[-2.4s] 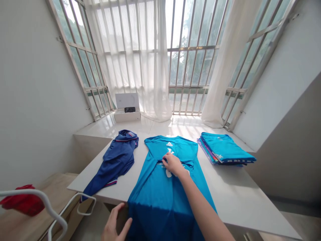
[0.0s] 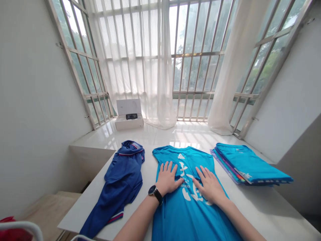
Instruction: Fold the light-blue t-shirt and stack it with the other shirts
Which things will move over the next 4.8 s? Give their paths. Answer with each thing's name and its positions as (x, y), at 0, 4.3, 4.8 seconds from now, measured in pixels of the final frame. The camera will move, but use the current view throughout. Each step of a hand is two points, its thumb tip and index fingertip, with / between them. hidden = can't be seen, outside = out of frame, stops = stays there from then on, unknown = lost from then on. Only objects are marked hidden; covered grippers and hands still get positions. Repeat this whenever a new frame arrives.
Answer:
light-blue t-shirt with white print: (187, 197) (183, 200) (182, 202)
left hand: (183, 179)/(177, 164) (166, 149)/(165, 149) (166, 147)/(165, 145)

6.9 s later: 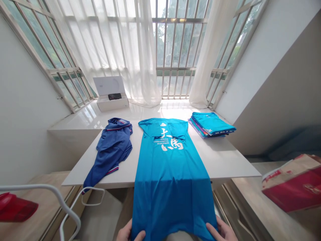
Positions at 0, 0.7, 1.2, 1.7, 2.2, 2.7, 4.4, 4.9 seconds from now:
light-blue t-shirt with white print: (171, 174) (173, 176) (169, 153) (169, 153) (169, 152) (168, 153) (168, 152) (169, 149)
left hand: (144, 224)/(147, 215) (133, 199)/(134, 202) (143, 150)/(141, 146) (146, 149)/(145, 150) (146, 144)/(148, 139) (155, 154)/(155, 144) (136, 164)/(138, 162) (145, 134)/(144, 136)
right hand: (208, 218)/(202, 213) (233, 203)/(229, 209) (200, 148)/(200, 147) (194, 149)/(196, 150) (190, 142)/(190, 141) (179, 154)/(178, 145) unknown

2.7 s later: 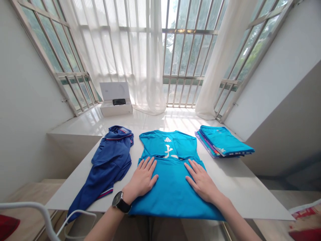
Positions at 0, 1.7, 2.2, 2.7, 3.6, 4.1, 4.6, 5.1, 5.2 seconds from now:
light-blue t-shirt with white print: (172, 174) (175, 182) (174, 170) (172, 167) (170, 165) (179, 160) (178, 160) (172, 152) (171, 152)
left hand: (157, 175)/(158, 161) (133, 195)/(136, 190) (147, 148)/(146, 151) (146, 146)/(144, 148) (154, 156)/(155, 154) (170, 172)/(174, 165) (168, 180)/(170, 169) (166, 169)/(168, 161) (165, 171)/(167, 161)

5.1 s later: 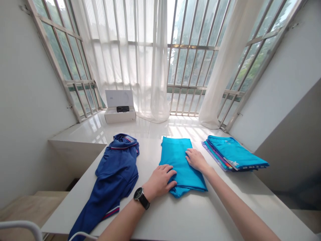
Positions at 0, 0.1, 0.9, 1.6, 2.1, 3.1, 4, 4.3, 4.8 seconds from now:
left hand: (177, 185)/(178, 174) (176, 186)/(176, 175) (158, 180)/(166, 179) (165, 166)/(166, 166) (183, 206)/(181, 189) (175, 174)/(178, 176) (172, 171)/(172, 171) (177, 179)/(172, 181) (161, 167)/(157, 165)
right hand: (185, 157)/(183, 154) (182, 159)/(180, 156) (177, 167)/(175, 169) (170, 179)/(169, 168) (181, 158)/(187, 165) (183, 158)/(188, 166) (183, 161)/(181, 164) (189, 164)/(192, 169) (177, 184)/(170, 185)

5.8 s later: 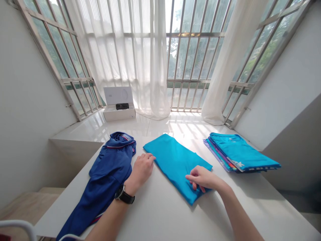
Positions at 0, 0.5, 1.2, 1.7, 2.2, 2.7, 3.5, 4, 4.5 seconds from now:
light-blue t-shirt with white print: (177, 164) (166, 168) (166, 162) (166, 161) (166, 163) (164, 166) (163, 161) stops
left hand: (152, 162)/(157, 160) (158, 176)/(158, 162) (172, 190)/(171, 183) (166, 187)/(168, 187) (164, 169)/(165, 172) (181, 211)/(176, 201) (174, 183)/(173, 182) (169, 190)/(172, 184) (163, 198)/(160, 195)
right hand: (185, 177)/(194, 186) (174, 177)/(173, 181) (182, 168)/(180, 170) (182, 170)/(180, 173) (179, 182)/(177, 174) (178, 175)/(176, 177) (176, 171)/(174, 172) (186, 185)/(182, 184) (183, 191)/(188, 195)

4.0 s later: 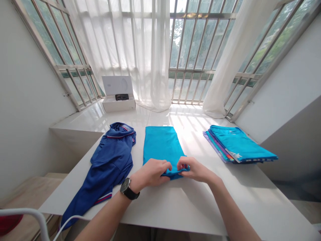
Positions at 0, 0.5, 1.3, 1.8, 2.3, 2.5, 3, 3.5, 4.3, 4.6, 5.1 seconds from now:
left hand: (167, 177)/(170, 172) (161, 185)/(159, 182) (171, 186)/(176, 170) (166, 178)/(165, 180) (167, 165)/(164, 167) (173, 172)/(166, 169) (170, 171)/(170, 169) (154, 169)/(154, 169) (153, 151)/(150, 155) (152, 149)/(150, 153) (152, 152)/(149, 157)
right hand: (184, 173)/(180, 173) (180, 178)/(185, 182) (180, 172)/(181, 171) (173, 166)/(174, 169) (171, 170)/(172, 170) (173, 168)/(171, 169) (174, 166)/(174, 170) (170, 165)/(172, 169) (174, 157)/(178, 163) stops

